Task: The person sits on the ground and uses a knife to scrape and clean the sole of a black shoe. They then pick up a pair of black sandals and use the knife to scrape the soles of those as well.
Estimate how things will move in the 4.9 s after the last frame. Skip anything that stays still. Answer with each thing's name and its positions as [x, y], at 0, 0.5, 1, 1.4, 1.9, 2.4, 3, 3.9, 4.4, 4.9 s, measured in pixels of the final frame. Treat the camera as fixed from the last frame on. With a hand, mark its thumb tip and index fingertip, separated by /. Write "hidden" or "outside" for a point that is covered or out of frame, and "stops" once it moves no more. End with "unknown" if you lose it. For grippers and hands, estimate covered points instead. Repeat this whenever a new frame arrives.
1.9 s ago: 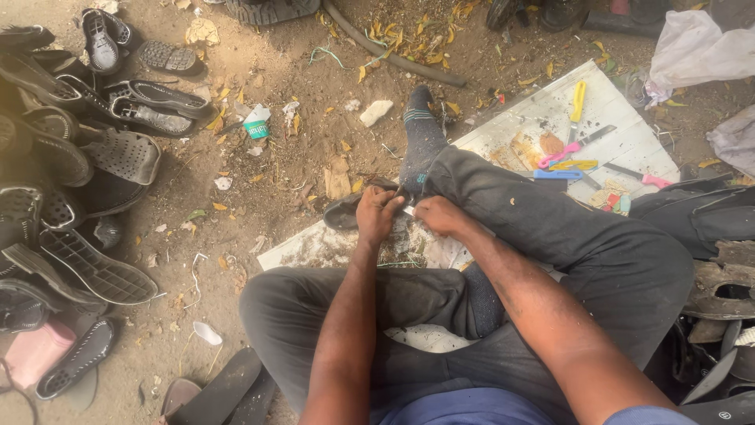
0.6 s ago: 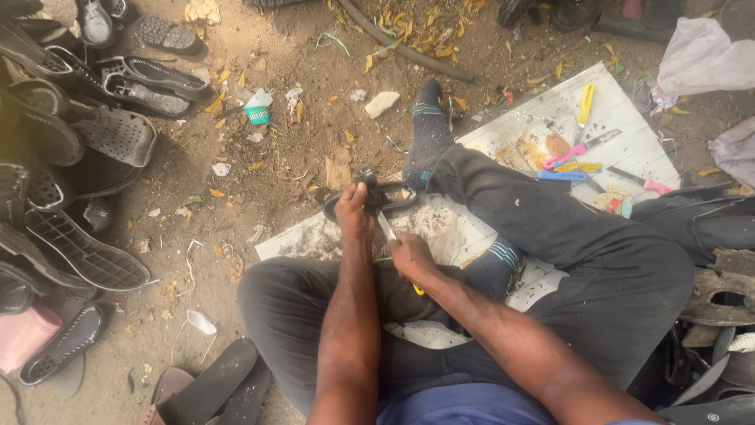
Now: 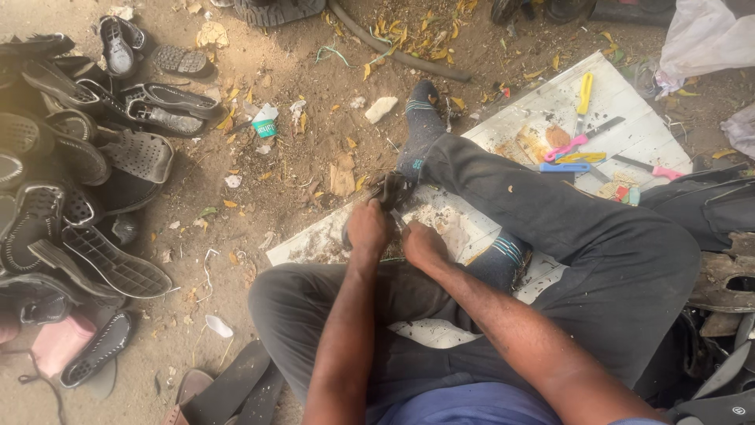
yellow-handled knife: [402, 228] [412, 218] [411, 217] [418, 242] [413, 228] [419, 246] [419, 284] [400, 241] [439, 248] [425, 234]
black stitched shoe sole: [385, 205] [384, 200] [395, 194] [395, 192] [402, 203] [406, 204] [410, 221] [403, 213] [406, 221] [406, 221]
black leather shoe upper: [387, 191] [383, 193] [393, 191] [395, 182] [406, 191] [407, 189] [370, 200] [357, 223] [319, 244] [373, 204]
left hand: [381, 210]/[378, 210] [389, 211]/[386, 221] [393, 205]/[393, 210] [391, 202]/[388, 198] [404, 215]/[400, 212] [412, 212]/[411, 209] [384, 208]/[390, 212] [378, 239]/[369, 240] [348, 255]/[321, 252] [386, 217]/[374, 205]
right hand: [406, 229]/[410, 234] [416, 229]/[412, 211] [416, 232]/[417, 229] [423, 254]/[414, 237] [414, 233]/[417, 243] [418, 249]/[426, 259] [413, 302]/[422, 306] [403, 247]/[399, 233] [448, 266]/[441, 250] [434, 245]/[429, 229]

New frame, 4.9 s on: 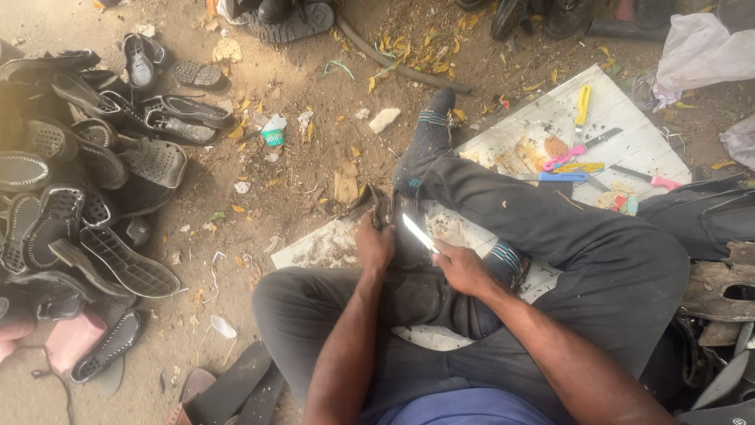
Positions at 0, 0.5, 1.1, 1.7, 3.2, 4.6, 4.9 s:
yellow-handled knife: [427, 241] [422, 227] [428, 237] [423, 235] hidden [355, 26] [374, 12]
black stitched shoe sole: [408, 231] [408, 231] [408, 231] [397, 221] hidden hidden hidden
black leather shoe upper: [377, 210] [369, 201] [596, 140] hidden hidden hidden hidden
left hand: [390, 223]/[379, 211] [388, 220]/[376, 209] [612, 255]/[595, 210] [384, 226]/[391, 239] [362, 155]/[351, 148] [354, 141]/[315, 125] [349, 135]/[318, 112]
right hand: [436, 253]/[431, 237] [429, 240]/[425, 219] [436, 255]/[431, 233] [431, 252]/[426, 232] outside [347, 49]/[360, 64] unknown

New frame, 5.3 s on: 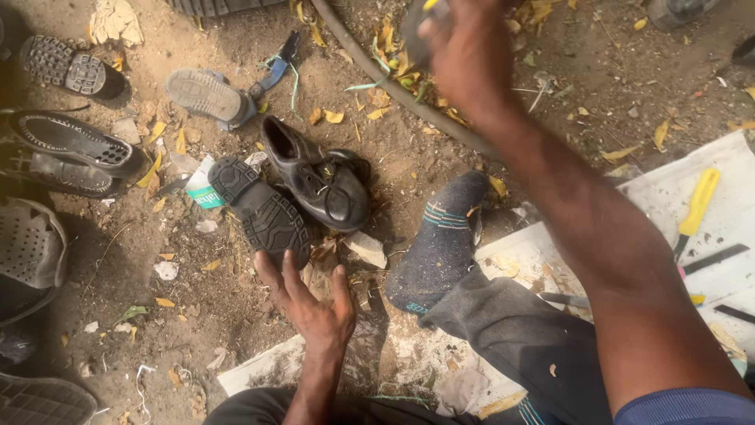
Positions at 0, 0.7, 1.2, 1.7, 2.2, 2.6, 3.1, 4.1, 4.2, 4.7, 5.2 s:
yellow-handled knife: [432, 6] [541, 18] [608, 25] outside outside outside [419, 42] [372, 212] [375, 310] outside hidden
black lace-up shoe: [422, 35] [309, 130] stops
dusty black leather shoe: hidden [227, 212] [226, 209] [226, 211] [226, 201] [234, 203] [219, 224] [253, 225] [242, 222] stops
small shoe with tan patterned sole: hidden hidden [293, 199] [335, 274] stops
flat black rubber piece: outside outside outside outside outside outside [464, 123] [344, 184] [336, 275] outside hidden
short black pipe: outside outside outside outside outside outside [501, 142] [361, 192] [366, 279] outside hidden
left hand: [332, 264]/[279, 252] [333, 259]/[297, 246] [330, 261]/[286, 245] [330, 260]/[286, 243] [330, 259]/[283, 237] [339, 256]/[293, 240] [344, 271]/[285, 256] [280, 287]/[267, 267] [240, 296]/[229, 281] [239, 304]/[236, 285] [265, 289]/[259, 271]
right hand: [424, 20]/outside [679, 17]/[707, 4] [596, 55]/[604, 59] outside outside outside [423, 86]/[450, 61] [371, 197]/[396, 193] [363, 290]/[389, 274] outside outside

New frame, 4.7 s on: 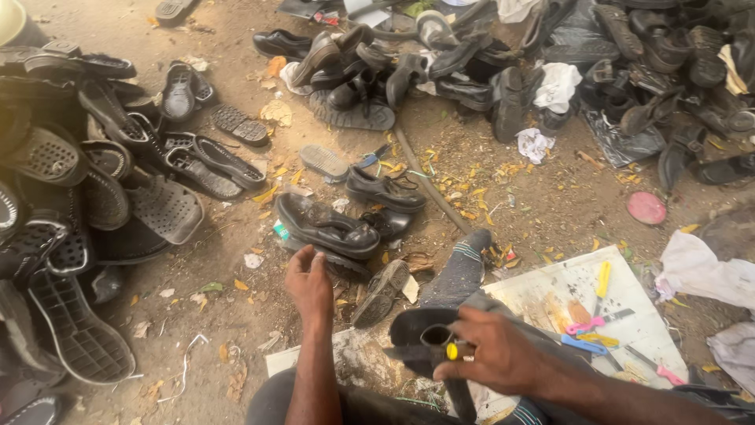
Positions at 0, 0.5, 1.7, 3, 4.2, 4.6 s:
yellow-handled knife: [441, 352] hidden [447, 172] hidden [362, 158] [408, 205]
dusty black leather shoe: [327, 228] [327, 228] [327, 228] [327, 228] [320, 219] [291, 270]
curved rubber hose: [422, 179] [422, 179] [422, 142] hidden hidden hidden
left hand: [320, 255]/[316, 248] [335, 256]/[328, 248] [340, 254]/[330, 245] [353, 252]/[345, 246] [355, 246]/[343, 237] [338, 258]/[326, 253]
right hand: [439, 383]/[444, 350] [527, 131]/[548, 123] [460, 182]/[472, 190] [294, 80]/[306, 78] [363, 170]/[370, 169] [409, 228]/[421, 226]

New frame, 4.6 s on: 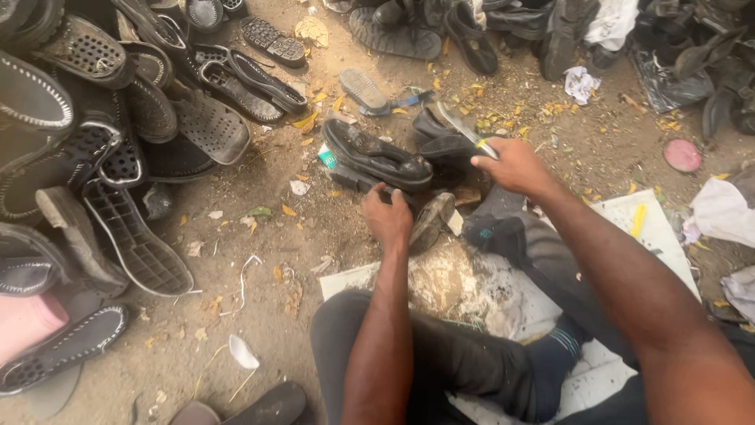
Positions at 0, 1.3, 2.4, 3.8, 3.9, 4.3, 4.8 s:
yellow-handled knife: [474, 138] hidden [386, 61] hidden hidden [401, 47] hidden
black slip-on shoe: hidden hidden hidden hidden hidden [366, 46] [425, 124]
off-white cloth: hidden hidden [329, 6] hidden hidden [410, 76] [477, 123]
left hand: [397, 191]/[382, 186] [254, 343]/[235, 339] [399, 143]/[393, 137] [336, 125]/[317, 119] [336, 124]/[317, 117] [336, 133]/[319, 130] [334, 123]/[318, 117]
right hand: [474, 162]/[485, 162] [430, 10]/[443, 7] [405, 63]/[397, 54] unknown

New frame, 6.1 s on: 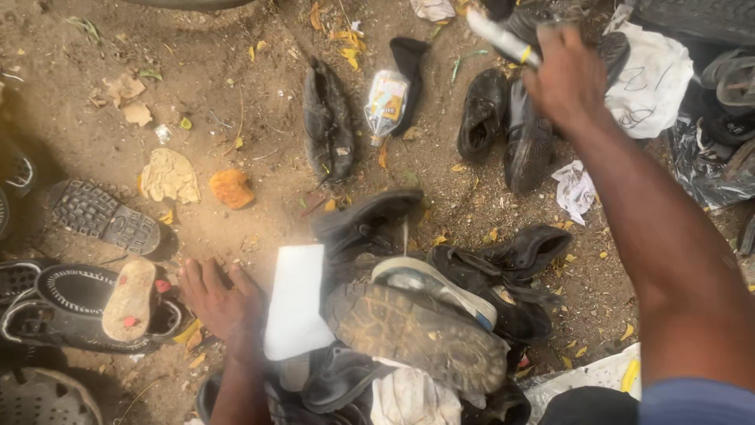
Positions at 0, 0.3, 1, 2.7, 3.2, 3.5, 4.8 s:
yellow-handled knife: [510, 44] [502, 48] [586, 85] hidden [379, 75] [291, 126] hidden
flattened dusty shoe upper: [329, 120] [329, 120] [329, 120] [329, 120] [329, 120] [303, 142] hidden
left hand: [236, 266]/[210, 259] [229, 261]/[205, 254] [232, 279]/[208, 272] [223, 287]/[195, 280] [225, 288]/[195, 281] [226, 277]/[198, 271] outside
right hand: [524, 75]/[541, 42] [544, 47]/[548, 36] [556, 122]/[582, 110] unknown

